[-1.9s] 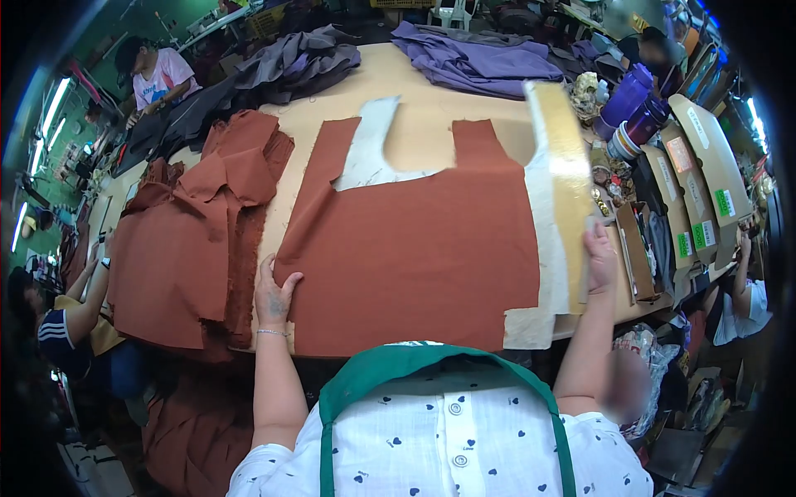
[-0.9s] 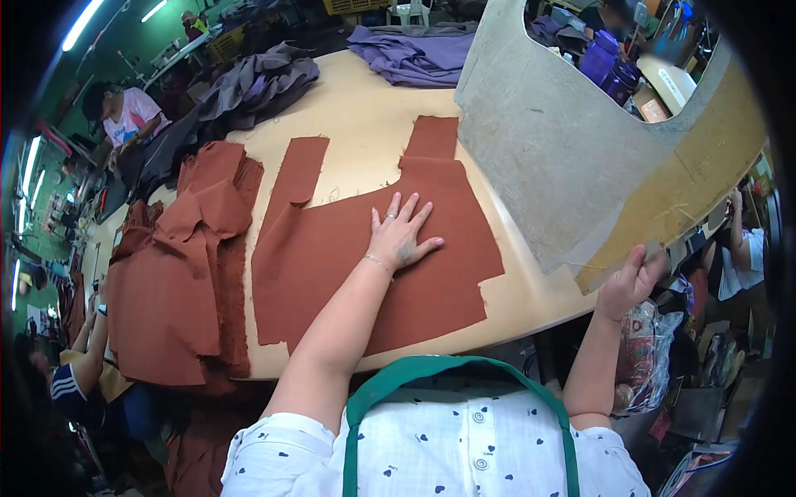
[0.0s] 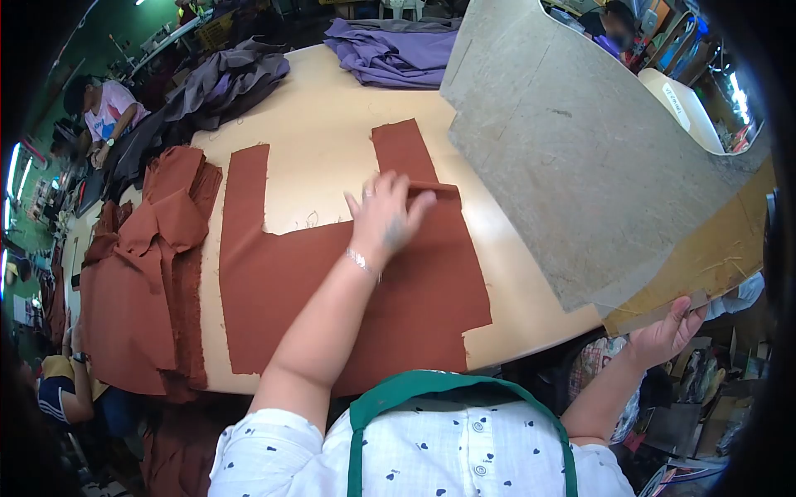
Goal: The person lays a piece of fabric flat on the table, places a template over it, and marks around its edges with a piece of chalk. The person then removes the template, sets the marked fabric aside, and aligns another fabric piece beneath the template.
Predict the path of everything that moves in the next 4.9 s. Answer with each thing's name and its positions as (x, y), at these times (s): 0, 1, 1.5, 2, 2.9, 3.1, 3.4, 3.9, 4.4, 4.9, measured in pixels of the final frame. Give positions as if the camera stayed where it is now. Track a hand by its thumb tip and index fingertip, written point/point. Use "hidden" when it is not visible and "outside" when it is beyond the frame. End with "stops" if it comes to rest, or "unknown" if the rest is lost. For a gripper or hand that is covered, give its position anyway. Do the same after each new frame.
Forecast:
grey U-shaped template with yellow taped edge: (597, 193) (573, 209) (591, 235) (602, 266) (599, 261) (594, 262) (490, 259) (342, 289) stops
rust-brown U-shaped fabric piece: (367, 292) (359, 276) (353, 275) (345, 282) (383, 276) (334, 216) stops
left hand: (430, 205)/(404, 184) (282, 179)/(259, 172) (307, 197)/(280, 171) (396, 285)/(388, 232) (441, 189)/(425, 160) (408, 175)/(402, 154) (260, 201)/(293, 196) (230, 285)/(224, 264) (244, 284)/(225, 261) (245, 281)/(224, 262)
right hand: (686, 304)/(701, 286) (679, 330)/(690, 309) (687, 402)/(701, 379) (672, 437)/(689, 416) (675, 415)/(692, 395) (681, 408)/(697, 385) (659, 346)/(671, 317) (479, 249)/(486, 234) (468, 239)/(484, 232) (467, 237)/(484, 227)

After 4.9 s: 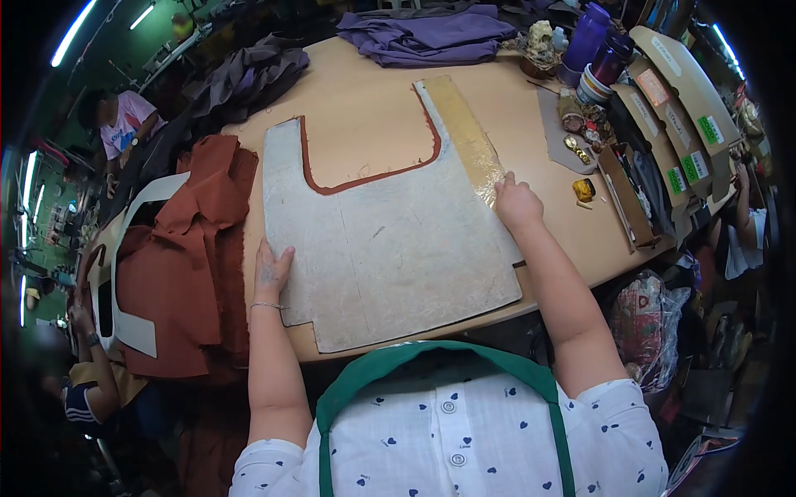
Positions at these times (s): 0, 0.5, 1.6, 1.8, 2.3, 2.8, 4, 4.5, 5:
left hand: (291, 249)/(268, 234) (290, 250)/(264, 236) (294, 326)/(271, 291) (293, 328)/(274, 302) (287, 318)/(274, 303) (281, 293)/(275, 285) (289, 301)/(272, 280) stops
right hand: (500, 186)/(514, 177) (498, 189)/(513, 179) (544, 260)/(550, 230) (536, 264)/(542, 239) (531, 249)/(535, 237) (525, 222)/(525, 222) stops

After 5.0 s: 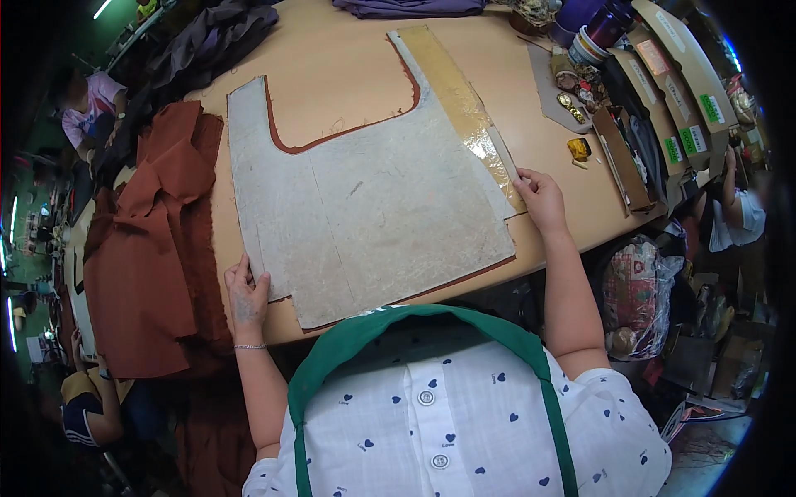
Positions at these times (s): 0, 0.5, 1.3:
grey U-shaped template with yellow taped edge: (372, 204) (372, 205) (356, 211)
left hand: (266, 277)/(245, 253) (266, 279)/(245, 256) (268, 306)/(251, 287)
right hand: (515, 182)/(518, 173) (516, 183)/(519, 173) (524, 215)/(523, 195)

